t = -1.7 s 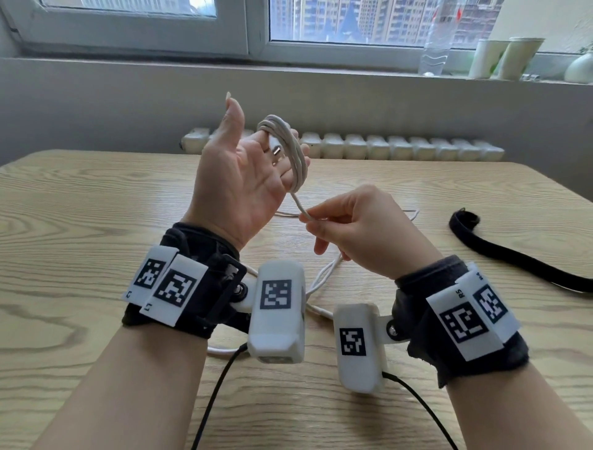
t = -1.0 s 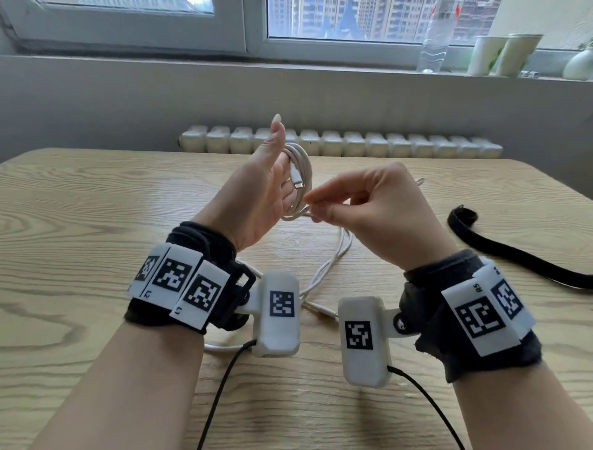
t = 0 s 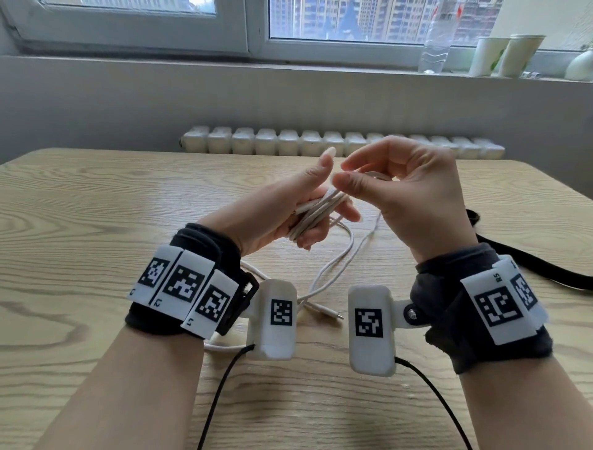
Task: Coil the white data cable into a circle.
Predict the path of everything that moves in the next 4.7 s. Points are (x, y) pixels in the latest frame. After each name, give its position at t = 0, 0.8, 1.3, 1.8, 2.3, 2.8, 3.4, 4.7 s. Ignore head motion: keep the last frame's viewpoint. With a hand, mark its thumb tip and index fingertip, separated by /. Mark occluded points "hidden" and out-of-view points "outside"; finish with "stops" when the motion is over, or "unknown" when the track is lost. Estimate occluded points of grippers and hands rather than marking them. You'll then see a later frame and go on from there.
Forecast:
white data cable: (317, 213) (315, 184) (303, 179) (285, 159) (287, 160) (287, 159) (312, 175) (316, 172)
left hand: (330, 152)/(355, 222) (317, 155)/(326, 203) (295, 138)/(329, 168) (252, 105)/(307, 117) (239, 99)/(291, 123) (245, 102)/(294, 126) (291, 124)/(329, 160) (307, 153)/(306, 181)
right hand: (329, 178)/(343, 167) (346, 163)/(353, 167) (333, 182)/(332, 172) (296, 225)/(288, 200) (281, 239)/(272, 205) (292, 231)/(282, 221) (304, 203)/(308, 208) (357, 180)/(368, 175)

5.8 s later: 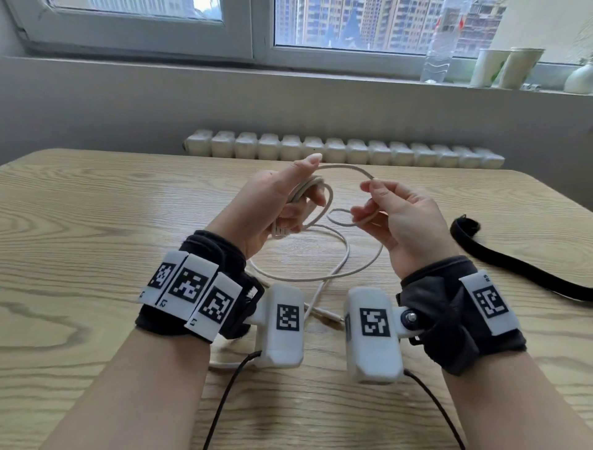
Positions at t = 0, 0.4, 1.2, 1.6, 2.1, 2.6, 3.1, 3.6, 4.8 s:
white data cable: (310, 193) (312, 194) (316, 184) (304, 174) (291, 173) (307, 194) (311, 188) (318, 200) (299, 164)
left hand: (319, 159)/(324, 204) (314, 160)/(328, 201) (293, 136)/(332, 156) (274, 125)/(317, 141) (270, 123)/(297, 142) (312, 155)/(332, 209) (337, 192)/(328, 217) (321, 175)/(316, 214) (260, 111)/(318, 131)
right hand: (369, 182)/(360, 187) (374, 180)/(380, 185) (319, 217)/(305, 214) (303, 230)/(297, 215) (300, 240)/(297, 235) (336, 199)/(328, 178) (339, 203)/(346, 181) (356, 197)/(364, 189) (300, 239)/(294, 224)

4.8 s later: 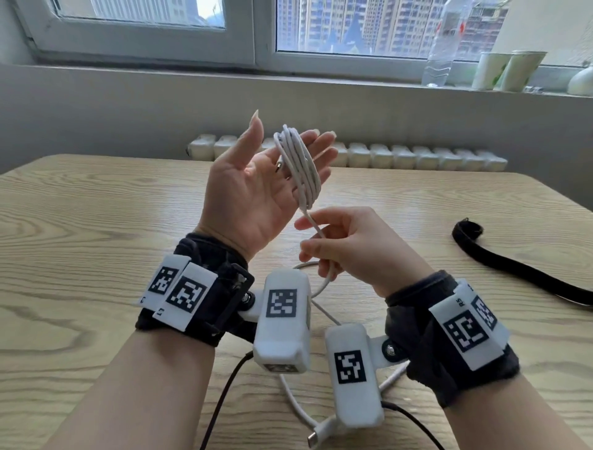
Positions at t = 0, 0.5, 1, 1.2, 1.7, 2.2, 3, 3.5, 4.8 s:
white data cable: (300, 169) (285, 166) (296, 179) (300, 189) (307, 212) (314, 215) (313, 205) (298, 195) (282, 170)
left hand: (261, 118)/(319, 136) (263, 127)/(284, 129) (290, 137)/(315, 154) (303, 148)/(328, 176) (323, 169)/(331, 222) (343, 186)/(330, 239) (329, 184)/(321, 220) (295, 157)/(332, 173) (224, 119)/(286, 145)
right hand: (301, 243)/(295, 228) (298, 260)/(286, 236) (310, 212)/(298, 221) (315, 208)/(310, 220) (327, 200)/(335, 200) (348, 184)/(356, 181) (361, 177)/(366, 181) (334, 207)/(337, 203) (301, 241)/(293, 227)

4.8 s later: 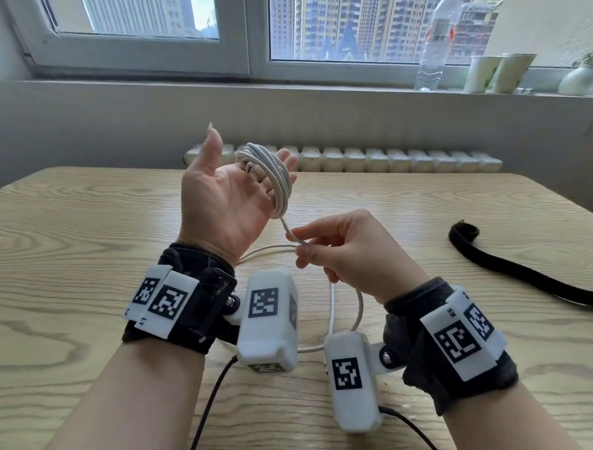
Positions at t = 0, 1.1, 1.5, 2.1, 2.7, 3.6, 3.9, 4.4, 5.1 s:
white data cable: (275, 178) (307, 231) (296, 234) (304, 208) (292, 197) (301, 187) (285, 183) (285, 190) (305, 224)
left hand: (216, 129)/(278, 153) (320, 179)/(337, 218) (337, 210)/(337, 240) (310, 182)/(303, 214) (284, 156)/(308, 175) (292, 146)/(316, 146) (286, 152)/(294, 147) (251, 128)/(292, 160) (312, 167)/(336, 226)
right hand: (296, 248)/(288, 235) (341, 194)/(338, 186) (353, 183)/(355, 168) (352, 193)/(356, 190) (336, 201)/(329, 202) (326, 202)/(313, 203) (304, 229)/(295, 211) (309, 227)/(296, 221) (356, 177)/(349, 167)

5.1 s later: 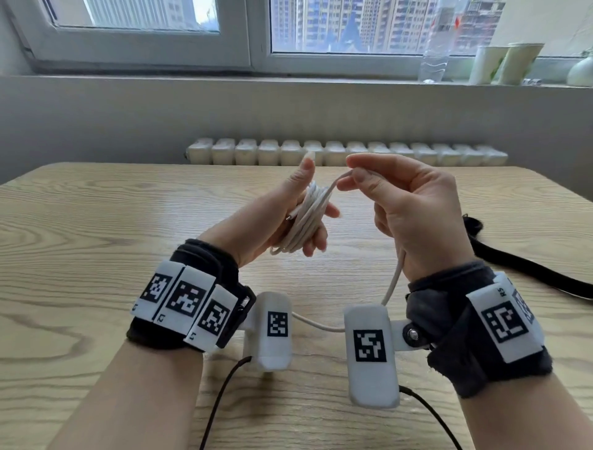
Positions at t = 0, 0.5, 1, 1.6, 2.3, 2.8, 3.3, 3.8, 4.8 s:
white data cable: (306, 218) (305, 204) (295, 194) (294, 176) (281, 195) (294, 219) (299, 227) (300, 210) (301, 201)
left hand: (313, 160)/(338, 220) (322, 171)/(323, 222) (295, 142)/(337, 178) (260, 123)/(310, 149) (286, 152)/(303, 169) (302, 167)/(327, 218) (316, 183)/(325, 238) (305, 153)/(310, 213) (288, 147)/(298, 183)
right hand: (358, 170)/(350, 160) (353, 174)/(359, 178) (331, 199)/(331, 195) (303, 247)/(296, 226) (300, 245)/(293, 228) (319, 208)/(314, 200) (351, 183)/(352, 178) (344, 190)/(347, 194) (324, 199)/(327, 204)

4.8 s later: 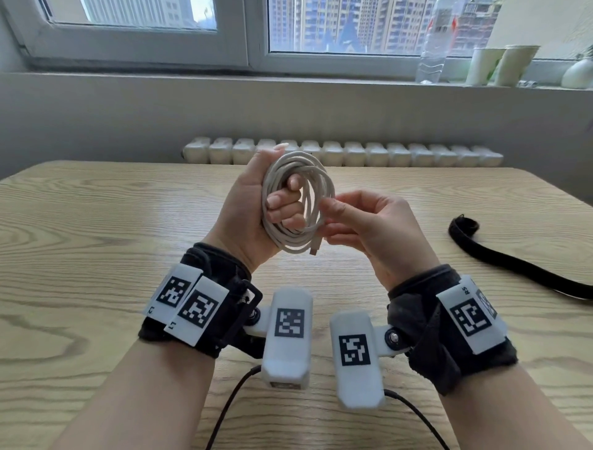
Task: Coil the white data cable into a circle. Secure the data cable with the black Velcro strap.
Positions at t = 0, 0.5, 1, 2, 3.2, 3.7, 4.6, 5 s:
white data cable: (298, 201) (301, 204) (316, 214) (332, 233) (323, 200) (323, 200) (322, 219) (332, 233)
black Velcro strap: (514, 264) (514, 264) (514, 264) (514, 264) (524, 251) (372, 201) (393, 221) (381, 234)
left hand: (285, 147)/(296, 183) (293, 148)/(294, 185) (292, 162)/(317, 193) (327, 188)/(332, 217) (297, 165)/(316, 186) (297, 171)/(317, 190) (312, 188)/(338, 210) (324, 194)/(343, 220)
right hand: (321, 199)/(324, 204) (325, 204)/(319, 216) (333, 207)/(327, 221) (341, 205)/(339, 224) (428, 221)/(429, 214) (386, 192)/(375, 188) (420, 197)/(418, 195) (414, 186)/(416, 186)

